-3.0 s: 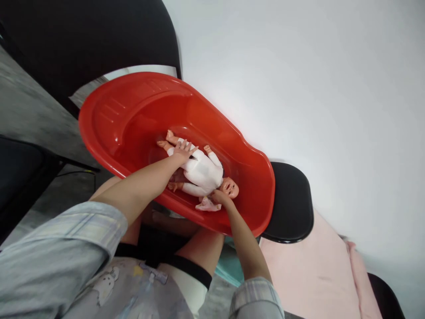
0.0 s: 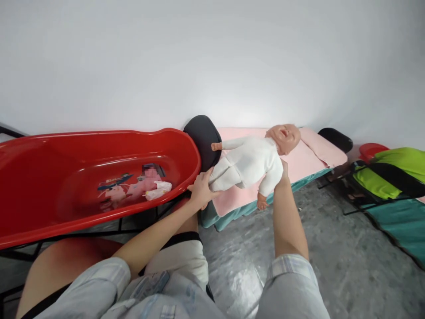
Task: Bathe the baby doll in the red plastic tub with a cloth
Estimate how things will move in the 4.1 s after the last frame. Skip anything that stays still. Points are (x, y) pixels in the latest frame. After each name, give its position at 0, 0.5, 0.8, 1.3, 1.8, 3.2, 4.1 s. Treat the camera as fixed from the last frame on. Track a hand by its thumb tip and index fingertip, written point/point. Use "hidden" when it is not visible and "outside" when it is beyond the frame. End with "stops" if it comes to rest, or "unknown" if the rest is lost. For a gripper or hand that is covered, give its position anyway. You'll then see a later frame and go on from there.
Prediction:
baby doll in white outfit: (254, 162) (249, 175) (249, 174) (253, 173) stops
red plastic baby tub: (90, 184) (90, 184) (90, 184) (99, 176) (100, 176) (106, 173) (105, 173)
left hand: (218, 190)/(212, 167) (229, 191)/(226, 171) (227, 189)/(224, 175) (111, 218)/(100, 209) (102, 214)/(87, 218) (114, 207)/(100, 211) (116, 209)/(105, 210)

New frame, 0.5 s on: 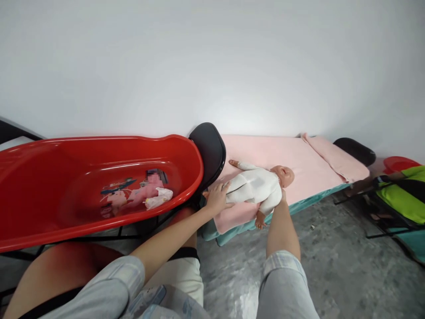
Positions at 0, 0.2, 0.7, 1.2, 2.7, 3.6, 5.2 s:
red plastic baby tub: (93, 188) (93, 188) (103, 181) (104, 181) (110, 177) (109, 178) (97, 187)
left hand: (233, 204)/(230, 182) (230, 202)/(228, 186) (108, 226)/(99, 216) (100, 221)/(86, 224) (113, 214)/(99, 217) (115, 216)/(104, 217) (121, 225)/(113, 226)

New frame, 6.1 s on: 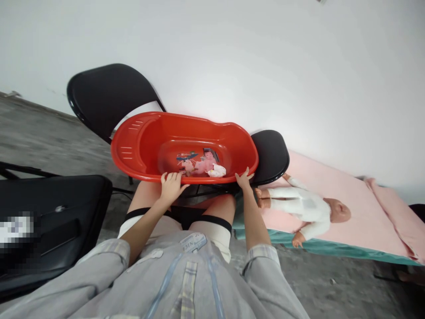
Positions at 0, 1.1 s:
red plastic baby tub: (185, 149) (194, 152)
left hand: (189, 181)/(184, 175) (267, 211)/(270, 189)

